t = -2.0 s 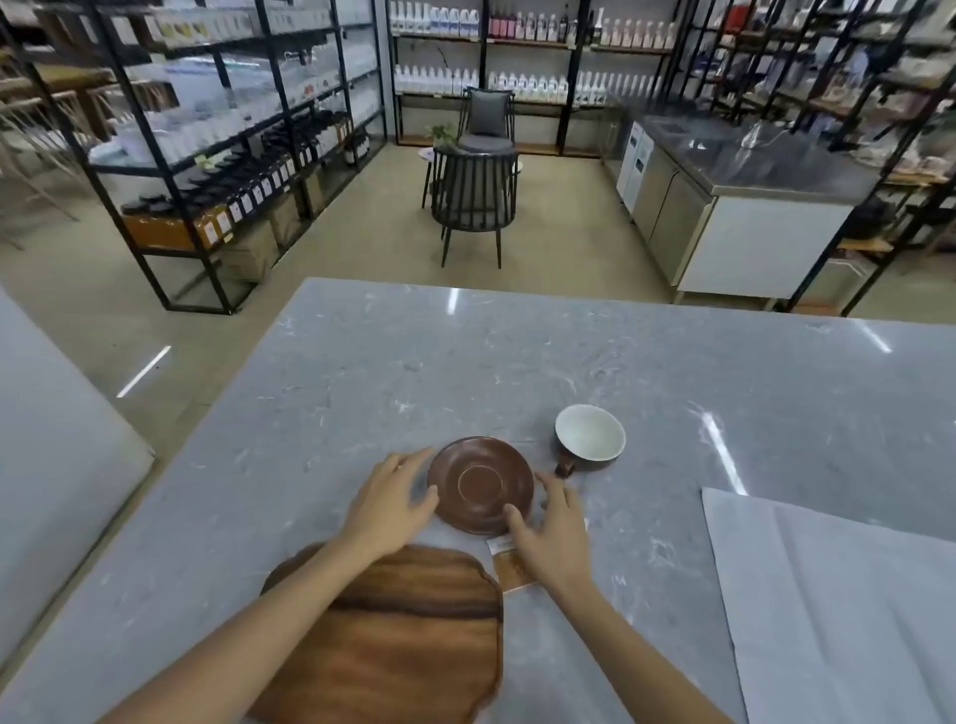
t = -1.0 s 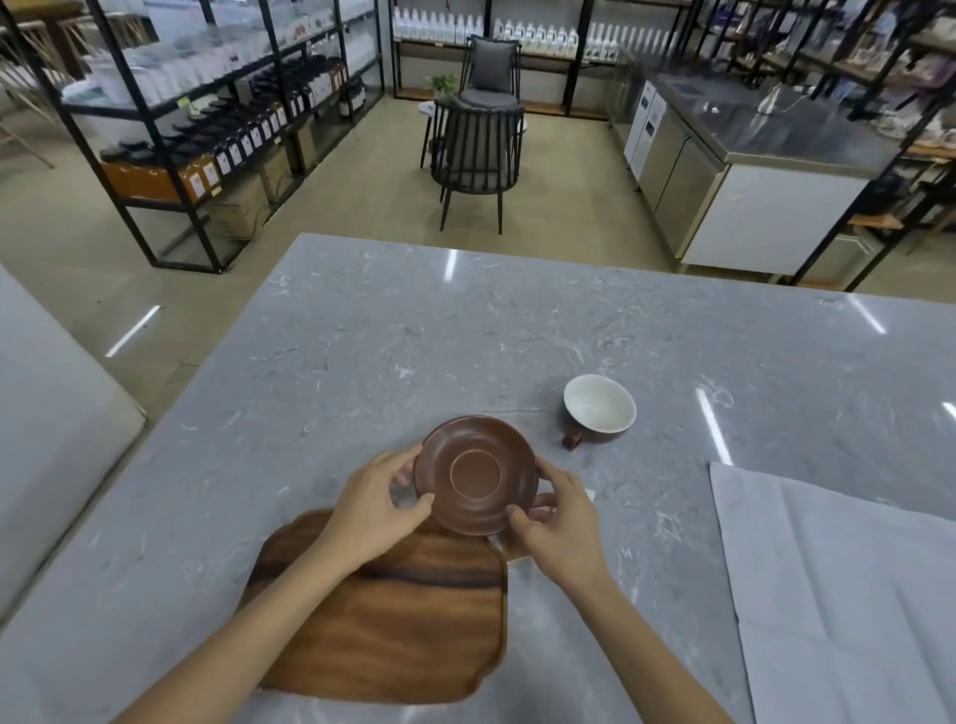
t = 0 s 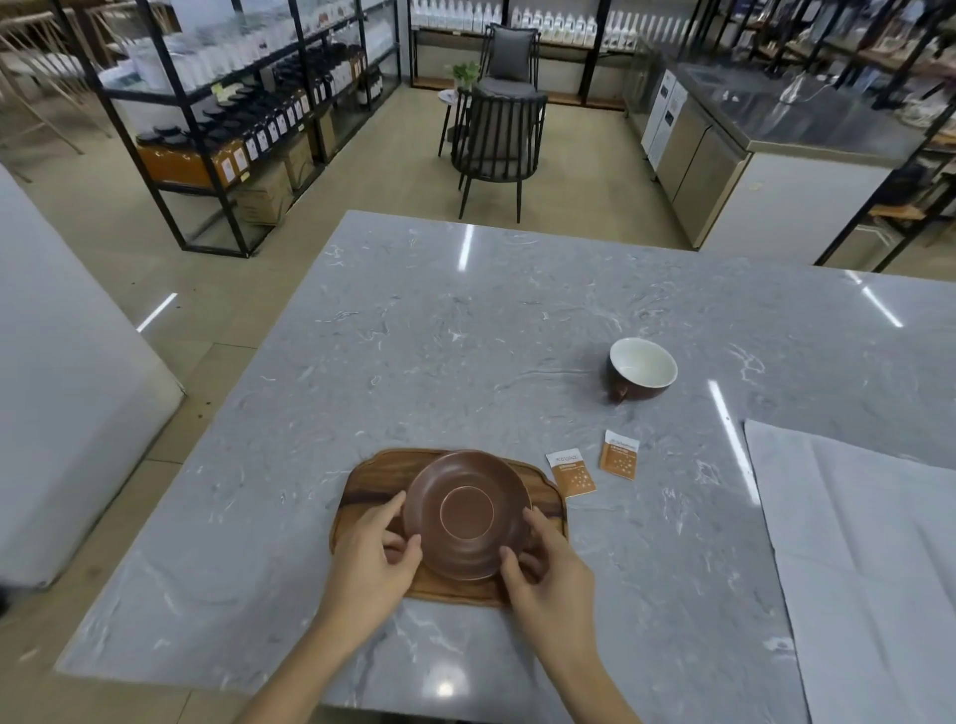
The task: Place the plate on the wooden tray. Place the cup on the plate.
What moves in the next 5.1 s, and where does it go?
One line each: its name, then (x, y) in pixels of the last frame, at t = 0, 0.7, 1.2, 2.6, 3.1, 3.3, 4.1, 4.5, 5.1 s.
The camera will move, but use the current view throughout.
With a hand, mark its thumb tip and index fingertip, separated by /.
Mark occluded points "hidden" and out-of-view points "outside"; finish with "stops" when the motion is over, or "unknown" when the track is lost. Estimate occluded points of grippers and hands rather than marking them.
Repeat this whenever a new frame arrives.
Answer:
brown saucer plate: (466, 515) (470, 517) (471, 518) (464, 536) stops
brown cup with white inside: (641, 369) (641, 369) (641, 369) (643, 365) (641, 366) (639, 365) (575, 394) (519, 452) (481, 500)
left hand: (418, 537)/(401, 482) (431, 558)/(396, 494) (434, 564)/(399, 500) (620, 363)/(616, 335) (621, 371)/(624, 341) (618, 373)/(621, 338) (554, 409)/(554, 358) (500, 470)/(492, 413) (459, 529)/(451, 462)
right hand: (505, 558)/(521, 512) (467, 587)/(511, 524) (471, 587)/(514, 523) (622, 386)/(602, 390) (621, 394)/(606, 393) (620, 396)/(603, 395) (556, 440)/(534, 445) (504, 506)/(479, 516) (469, 561)/(443, 575)

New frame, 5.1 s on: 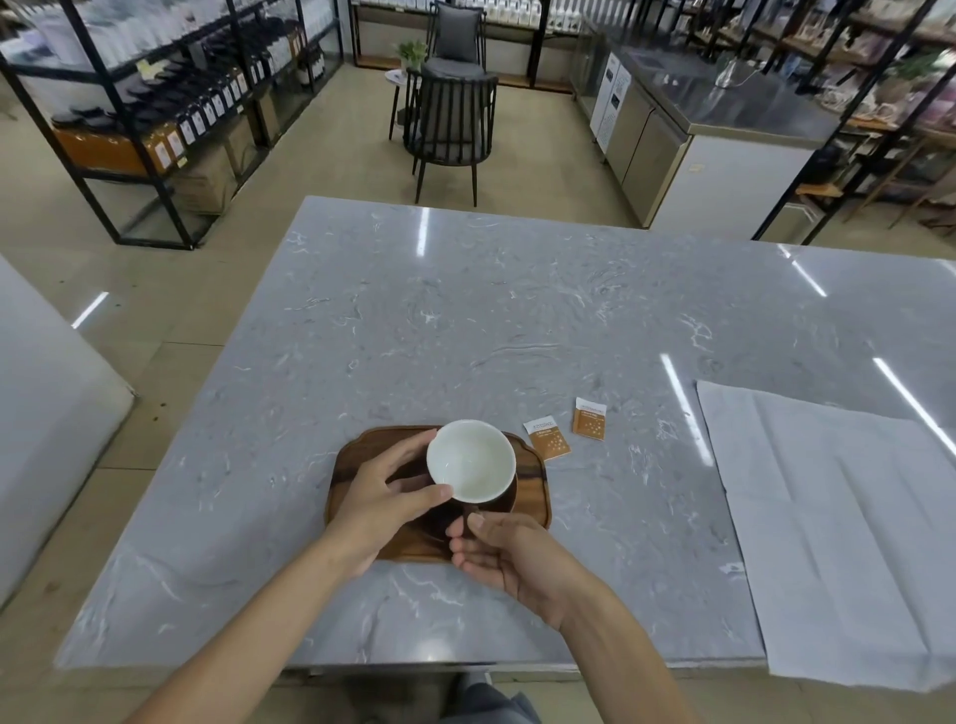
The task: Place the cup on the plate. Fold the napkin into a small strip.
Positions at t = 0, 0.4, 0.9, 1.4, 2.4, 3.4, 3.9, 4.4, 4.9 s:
white cloth napkin: (844, 530) (844, 530) (844, 530) (844, 530) (844, 530) (844, 530) (844, 530) (812, 508) (786, 490)
left hand: (453, 491)/(440, 431) (444, 502)/(429, 439) (445, 502)/(426, 438) (442, 501)/(424, 440) (439, 493)/(420, 435) (437, 487)/(436, 431) (698, 619)/(714, 582) (829, 640)/(797, 578) (756, 504)/(731, 471)
right hand: (464, 519)/(441, 533) (460, 523)/(435, 540) (509, 480)/(506, 446) (491, 485)/(494, 445) (491, 482)/(499, 443) (567, 531)/(554, 515) (800, 621)/(777, 606) (935, 655)/(920, 611) (870, 606)/(845, 572)

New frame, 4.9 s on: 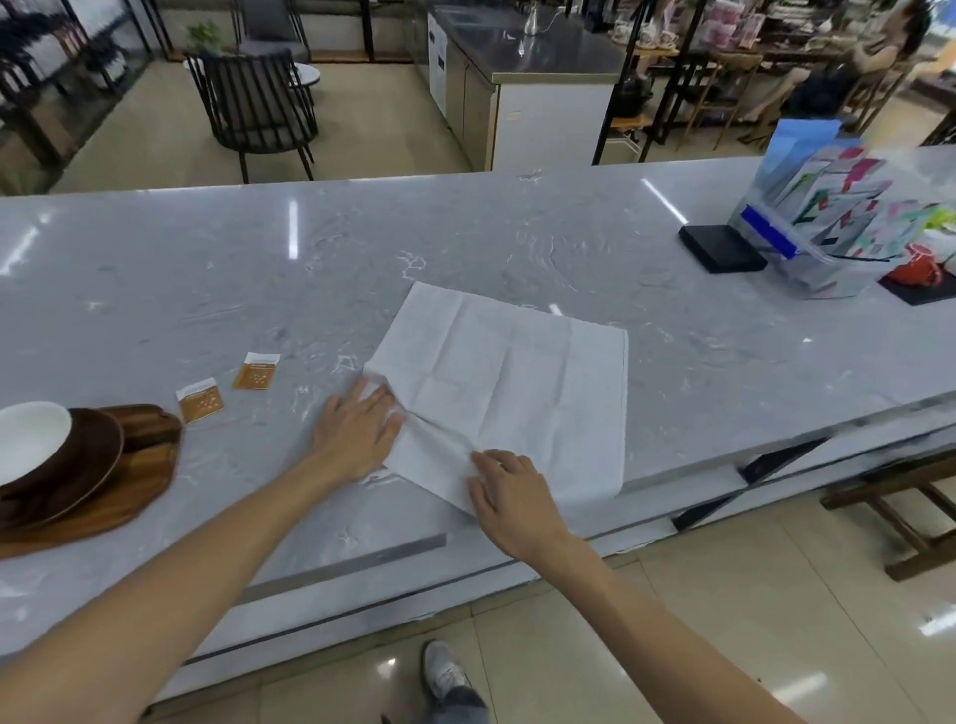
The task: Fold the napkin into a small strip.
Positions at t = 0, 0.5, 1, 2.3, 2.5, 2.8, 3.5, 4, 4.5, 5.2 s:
white cloth napkin: (508, 396) (489, 386) (489, 397) (552, 396) (550, 390) (512, 390) (485, 405) (492, 404) (489, 388) (473, 352)
left hand: (396, 413)/(392, 389) (391, 352)/(390, 323) (491, 482)/(470, 453) (449, 528)/(474, 520) (423, 470)/(421, 453) (383, 382)/(382, 369) (358, 367)/(359, 358) (360, 368)/(365, 355) (373, 358)/(370, 349) (346, 315)/(349, 322)
right hand: (475, 478)/(475, 454) (404, 442)/(404, 409) (540, 415)/(524, 413) (748, 388)/(738, 388) (739, 340)/(731, 334) (648, 294)/(644, 293) (573, 315)/(568, 309) (571, 311)/(575, 305) (560, 280)/(558, 281) (569, 246)/(562, 243)

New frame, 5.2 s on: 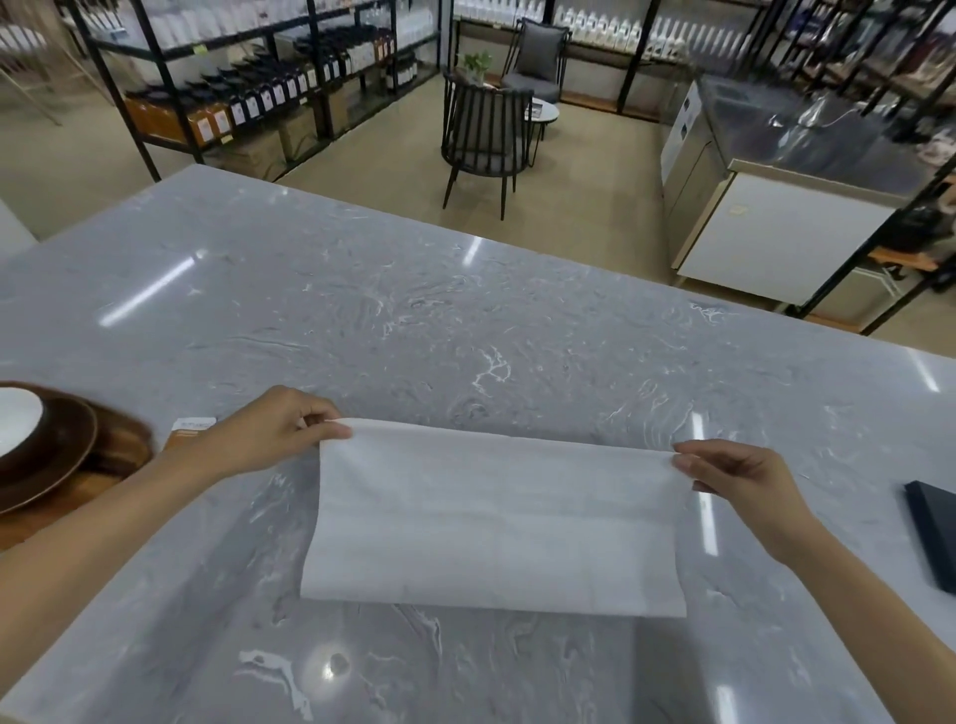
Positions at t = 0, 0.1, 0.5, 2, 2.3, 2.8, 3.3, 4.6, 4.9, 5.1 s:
white cloth napkin: (500, 519) (500, 514) (502, 478) (512, 609) (504, 708) (508, 707) (490, 664) (503, 690) (514, 683) (510, 677)
left hand: (345, 431)/(346, 440) (344, 426)/(342, 440) (331, 401)/(352, 396) (287, 632)/(301, 617) outside (335, 718)/(344, 688) (468, 609)/(485, 556) (676, 633)/(689, 595) (691, 643)/(682, 616) (712, 647)/(701, 629)
right hand: (686, 465)/(679, 452) (691, 461)/(684, 447) (722, 442)/(714, 429) (737, 721)/(737, 714) outside outside (492, 635)/(508, 574) outside outside outside

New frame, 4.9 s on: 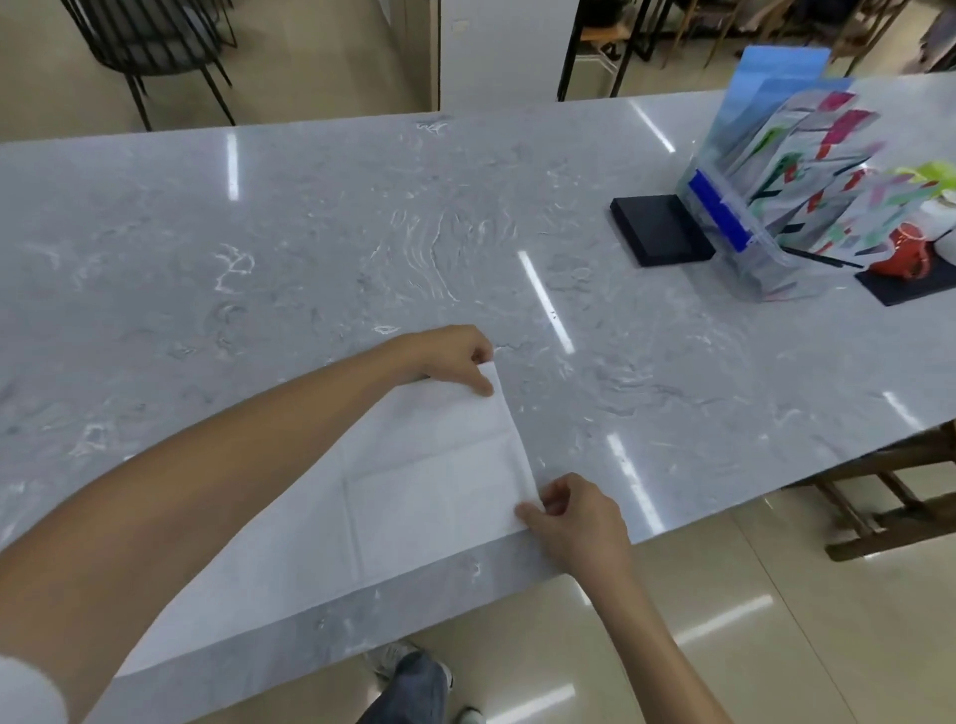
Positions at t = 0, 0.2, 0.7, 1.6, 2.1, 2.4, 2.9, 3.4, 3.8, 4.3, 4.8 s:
white cloth napkin: (358, 500) (347, 497) (353, 446) (296, 409) (314, 438) (322, 440) (323, 435) (337, 438) (337, 439) (321, 443) (320, 451)
left hand: (484, 391)/(472, 377) (489, 382)/(478, 375) (384, 268)/(388, 267) (155, 317)/(164, 306) (215, 514)/(225, 505) (228, 533)/(241, 525) (234, 530)/(236, 539) (301, 386)/(281, 344) (297, 388)/(274, 345) (281, 403)/(246, 365) (306, 516)/(302, 460)
right hand: (521, 506)/(543, 502) (521, 507)/(544, 493) (505, 323)/(512, 325) (383, 290)/(370, 280) (414, 461)/(397, 454) (426, 499)/(408, 495) (410, 505)/(408, 499) (354, 388)/(367, 341) (372, 381)/(386, 334) (359, 442)/(368, 388) (372, 456)/(379, 398)

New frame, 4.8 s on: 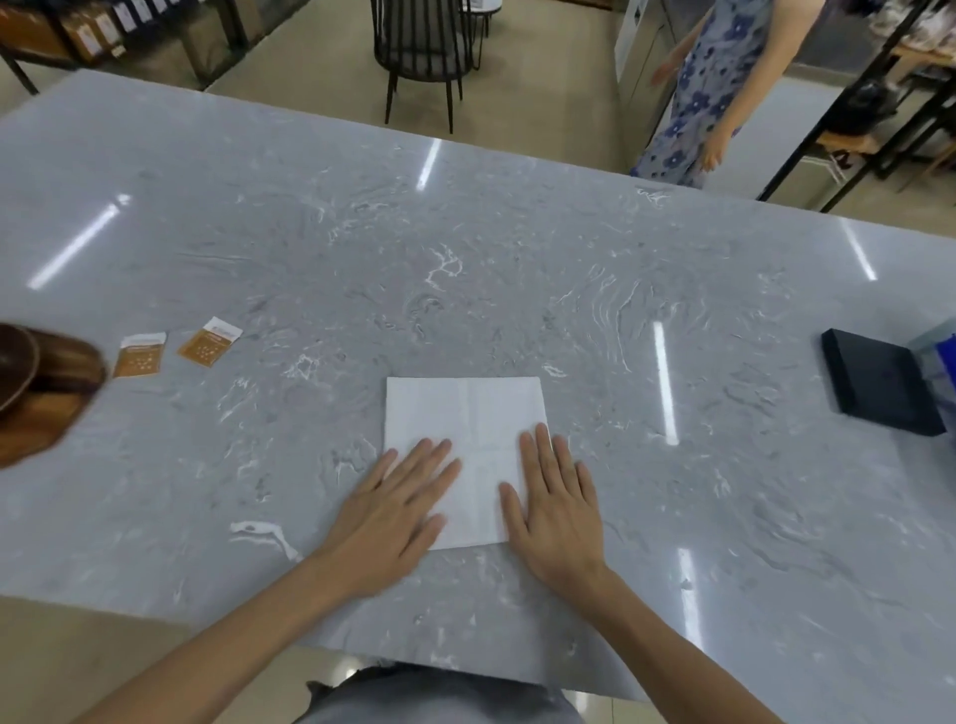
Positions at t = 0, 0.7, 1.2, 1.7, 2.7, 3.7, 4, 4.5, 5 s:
white cloth napkin: (469, 460) (473, 473) (469, 470) (463, 439) (451, 403) (450, 408) (455, 406) (456, 422) (454, 418)
left hand: (439, 514)/(452, 461) (486, 420)/(503, 401) (524, 398)/(533, 391) (473, 344)/(476, 343) (357, 416)/(372, 409) (444, 375)/(444, 335) (442, 383)/(435, 337) (452, 375)/(477, 345) (422, 365)/(407, 327)
right hand: (511, 486)/(534, 435) (546, 520)/(572, 507) (542, 529)/(569, 524) (550, 445)/(564, 462) (515, 474)/(511, 449) (465, 393)/(478, 356) (466, 406)/(496, 369) (460, 470)/(469, 426) (484, 398)/(503, 373)

